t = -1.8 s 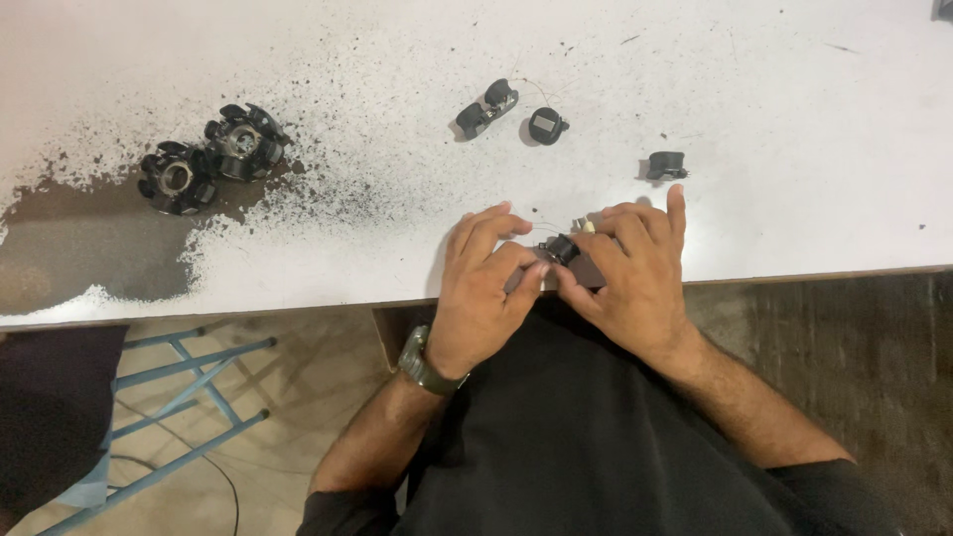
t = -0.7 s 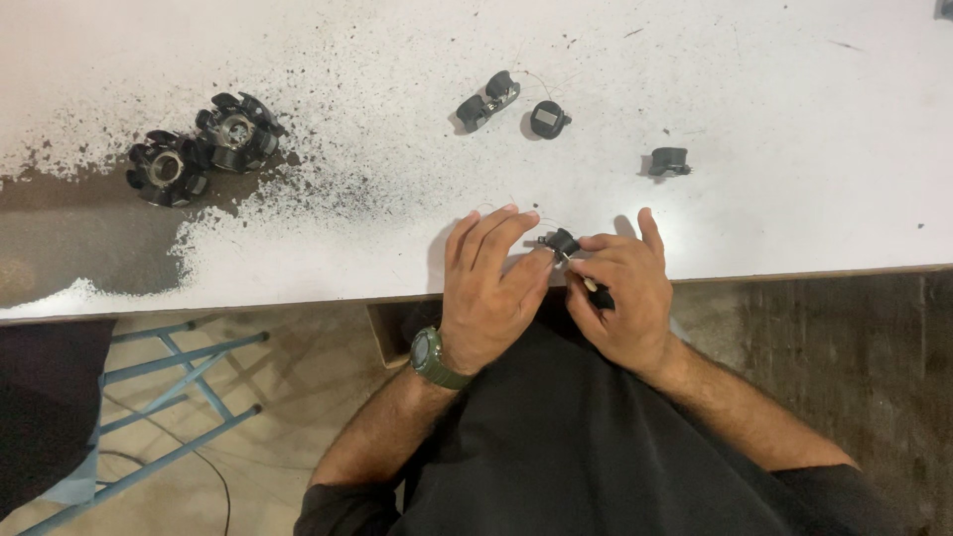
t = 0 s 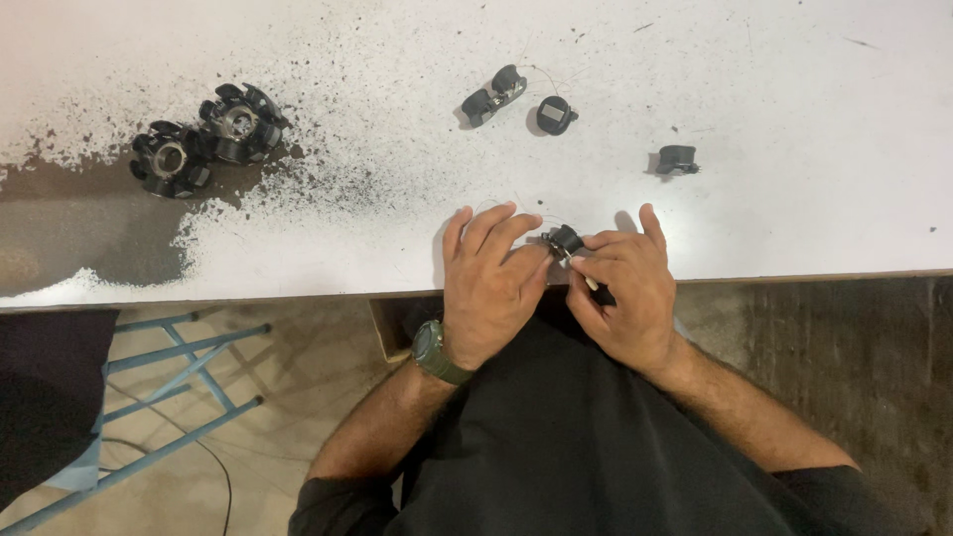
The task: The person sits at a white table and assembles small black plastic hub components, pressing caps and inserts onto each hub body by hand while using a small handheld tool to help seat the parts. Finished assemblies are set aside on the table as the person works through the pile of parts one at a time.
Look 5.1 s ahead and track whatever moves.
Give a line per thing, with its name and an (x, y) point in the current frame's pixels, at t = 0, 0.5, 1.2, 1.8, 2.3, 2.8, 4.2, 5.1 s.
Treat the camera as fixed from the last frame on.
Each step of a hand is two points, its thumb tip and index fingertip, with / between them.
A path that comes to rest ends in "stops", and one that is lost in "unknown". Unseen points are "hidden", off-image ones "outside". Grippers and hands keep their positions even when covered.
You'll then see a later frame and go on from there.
small blade with taped handle: (591, 283) (587, 286) (586, 212) (582, 228) (593, 231) (593, 290) (587, 228) (592, 292)
small black coil bobbin: (563, 241) (564, 243) (560, 239) (561, 254) (560, 256) (571, 259) (671, 185) (671, 185)
small black coil bobbin: (478, 106) (478, 106) (478, 106) (478, 106) (478, 106) (478, 106) (565, 256) (559, 254)
right hand: (577, 271)/(581, 266) (574, 271)/(576, 272) (563, 262)/(574, 224) (559, 274)/(573, 239) (570, 277)/(579, 247) (577, 281)/(583, 269) (570, 278)/(577, 243) (576, 284)/(580, 273)

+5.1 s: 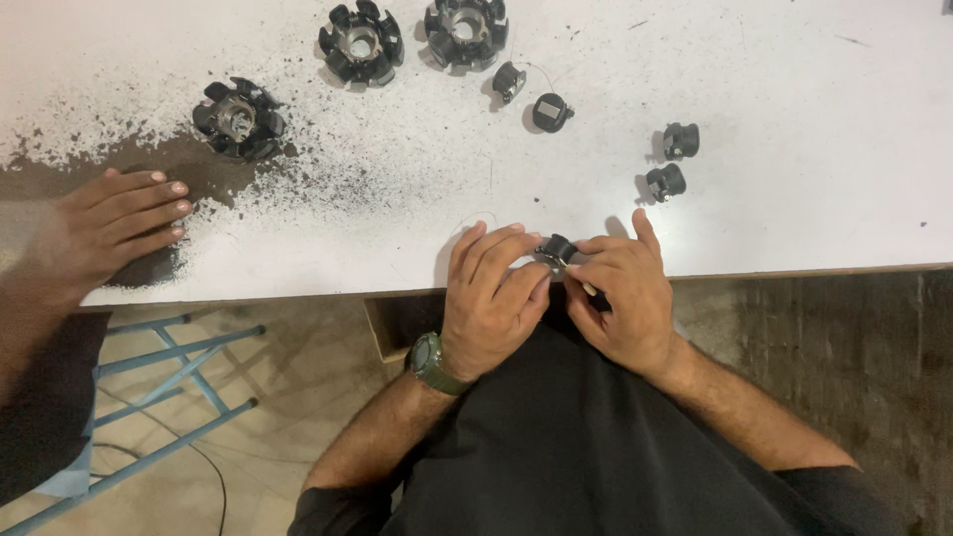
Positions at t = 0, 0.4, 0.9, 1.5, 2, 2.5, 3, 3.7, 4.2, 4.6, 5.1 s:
small blade with taped handle: (588, 287) (587, 288) (578, 295) (583, 286) (585, 208) (573, 224) (579, 226) (580, 291) (584, 291) (691, 217) (512, 219)
small black coil bobbin: (555, 250) (555, 250) (554, 247) (556, 245) (552, 244) (550, 250) (555, 254) (558, 259) (560, 258) (673, 159) (673, 159)
small black coil bobbin: (551, 112) (551, 112) (551, 112) (551, 112) (551, 112) (551, 112) (551, 112) (551, 112) (551, 112) (551, 112) (470, 112)
left hand: (541, 276)/(542, 266) (545, 272)/(548, 266) (539, 268)/(537, 259) (536, 270)/(540, 256) (526, 262)/(512, 235) (523, 266)/(523, 259) (527, 254)/(522, 247) (540, 273)/(530, 270) (541, 274)/(534, 269) (544, 185)/(517, 145) (473, 129)/(472, 92)
right hand: (572, 280)/(577, 269) (567, 280)/(574, 270) (568, 283)/(574, 282) (571, 270)/(569, 272) (567, 264)/(572, 224) (550, 271)/(566, 240) (554, 277)/(569, 244) (565, 288)/(572, 274) (567, 285)/(573, 274) (664, 219)/(679, 213) (512, 240)/(504, 221)

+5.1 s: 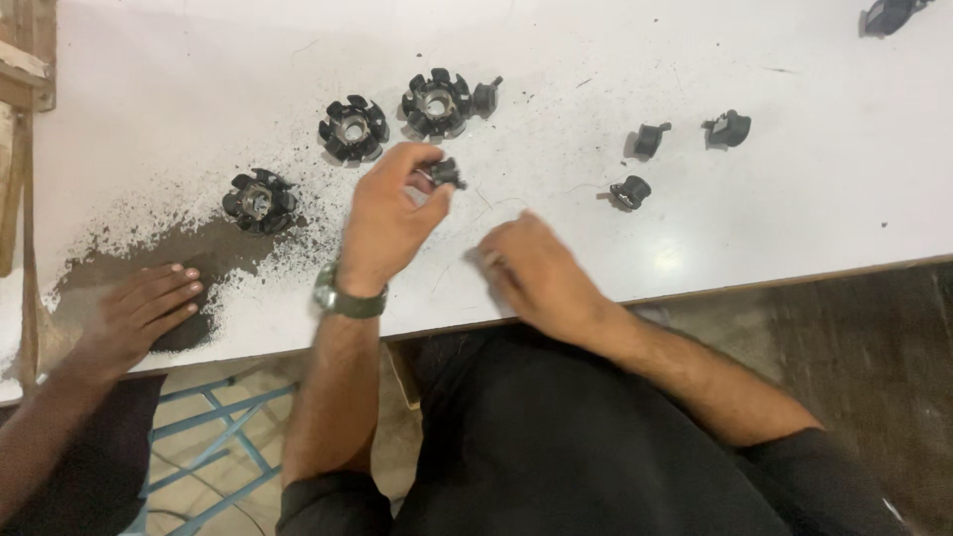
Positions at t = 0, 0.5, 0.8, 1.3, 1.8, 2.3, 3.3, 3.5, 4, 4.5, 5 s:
small blade with taped handle: (491, 261) (596, 241) (550, 240) (562, 250) (563, 257) (582, 250) (577, 314) (577, 316) (573, 325) (578, 285) (562, 261)
small black coil bobbin: (631, 192) (647, 173) (695, 148) stops
small black coil bobbin: (444, 174) (507, 275) (530, 275) (540, 285) stops
left hand: (451, 187)/(447, 157) (501, 288)/(515, 256) (515, 288)/(532, 250) (553, 319)/(552, 259) (557, 294)/(551, 273) (552, 328)/(524, 294) (535, 308)/(533, 306) (534, 298)/(532, 300) (529, 298)/(530, 290) (523, 306)/(517, 289) (515, 301)/(511, 291)
right hand: (495, 280)/(483, 263) (603, 279)/(583, 264) (549, 298)/(539, 256) (552, 300)/(559, 271) (559, 303)/(560, 270) (566, 301)/(571, 271) (562, 311)/(560, 297) (565, 311)/(561, 298) (558, 314)/(557, 310) (571, 295)/(555, 287) (550, 304)/(558, 277)

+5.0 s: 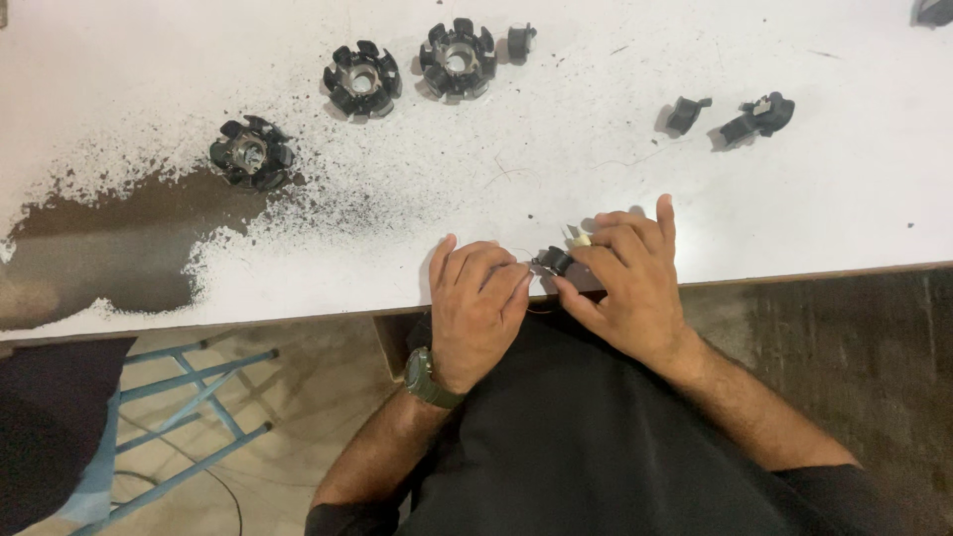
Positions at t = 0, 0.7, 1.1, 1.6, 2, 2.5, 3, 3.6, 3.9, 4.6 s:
small blade with taped handle: (578, 240) (577, 246) (581, 304) (588, 307) (687, 210) (643, 205) (568, 220) (574, 231) (599, 235) (591, 299)
small black coil bobbin: (554, 261) (550, 273) (556, 278) (558, 279) (653, 174) stops
small black coil bobbin: (520, 42) (520, 42) (520, 42) (520, 42) (520, 42) (559, 119) (521, 251) (560, 262) stops
left hand: (527, 279)/(525, 268) (526, 282)/(521, 277) (542, 291)/(530, 291) (546, 293)/(536, 293) (542, 149)/(504, 112) (549, 128)/(545, 117) (518, 269)/(515, 233) (538, 277)/(549, 249) (547, 288)/(544, 276) (546, 290)/(547, 280)
right hand: (561, 284)/(572, 256) (563, 294)/(570, 262) (572, 302)/(574, 288) (573, 297)/(573, 288) (672, 220)/(687, 203) (642, 229)/(630, 219) (549, 284)/(556, 237) (558, 281)/(566, 246) (585, 283)/(588, 255) (578, 295)/(576, 284)

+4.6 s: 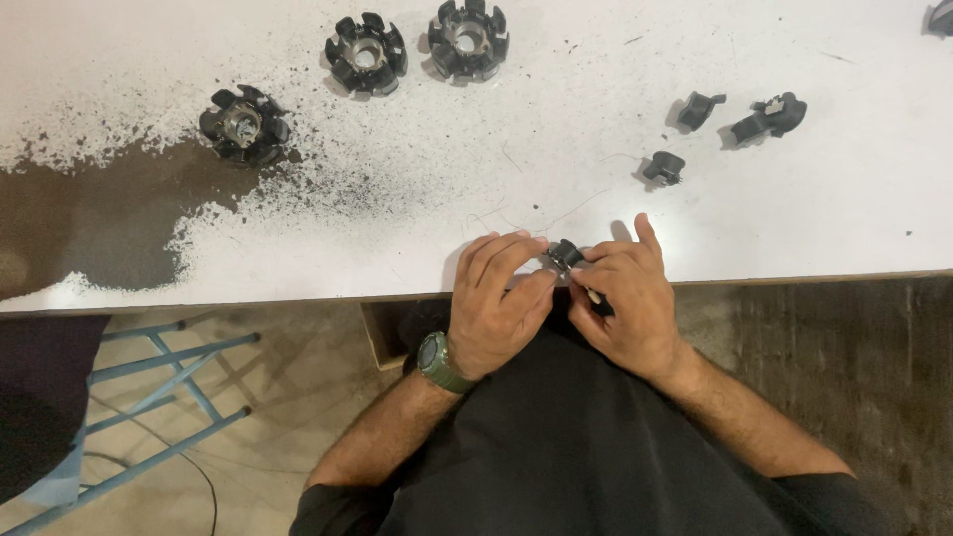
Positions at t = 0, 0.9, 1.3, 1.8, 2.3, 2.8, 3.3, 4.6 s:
small blade with taped handle: (591, 293) (586, 304) (587, 299) (589, 226) (585, 237) (584, 238) (601, 261) (705, 79)
left hand: (547, 282)/(549, 272) (545, 277)/(543, 269) (538, 281)/(539, 277) (533, 281)/(547, 225) (538, 277)/(539, 263) (554, 272)/(550, 260) (547, 282)/(535, 276) (405, 263)/(399, 255)
right hand: (578, 289)/(578, 277) (574, 288)/(578, 290) (573, 280)/(570, 283) (572, 277)/(579, 238) (563, 286)/(572, 253) (563, 289)/(573, 254) (578, 288)/(586, 270) (703, 81)/(700, 54)

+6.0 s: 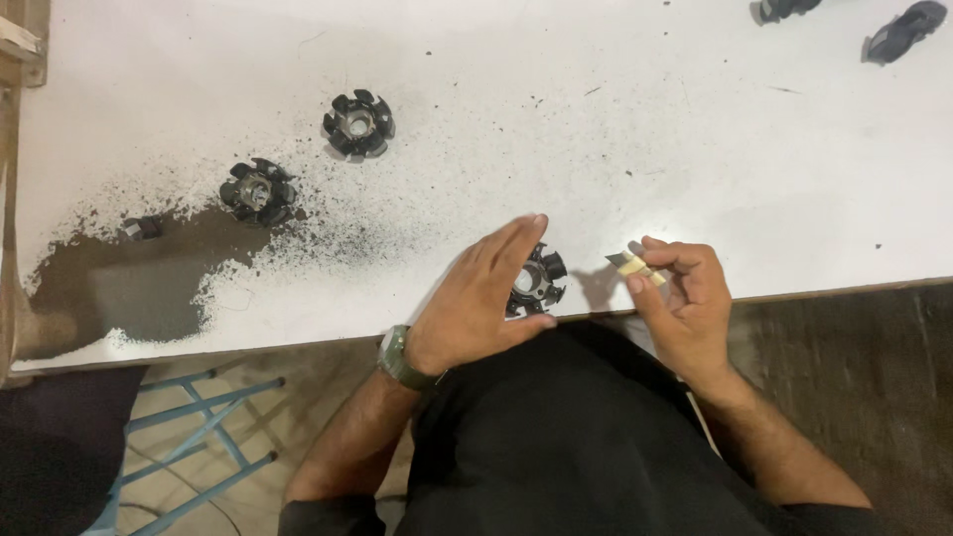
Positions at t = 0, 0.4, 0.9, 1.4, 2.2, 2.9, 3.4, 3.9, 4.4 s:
small blade with taped handle: (633, 266) (581, 269) (581, 270) (572, 287) (569, 293) (566, 297) (575, 281) (570, 290) (565, 294)
left hand: (547, 324)/(541, 220) (531, 266)/(520, 258) (539, 279)/(531, 258) (537, 284)/(531, 270) (541, 289)/(532, 281) (533, 284)/(526, 281) (521, 274)/(518, 259) (524, 277)/(520, 260) (517, 286)/(515, 263)
right hand: (635, 280)/(650, 258) (576, 275)/(586, 260) (570, 271)/(578, 255) (565, 292)/(571, 275) (558, 290)/(558, 278) (559, 292)/(556, 283) (565, 278)/(569, 267) (560, 291)/(564, 277) (555, 295)/(554, 282)

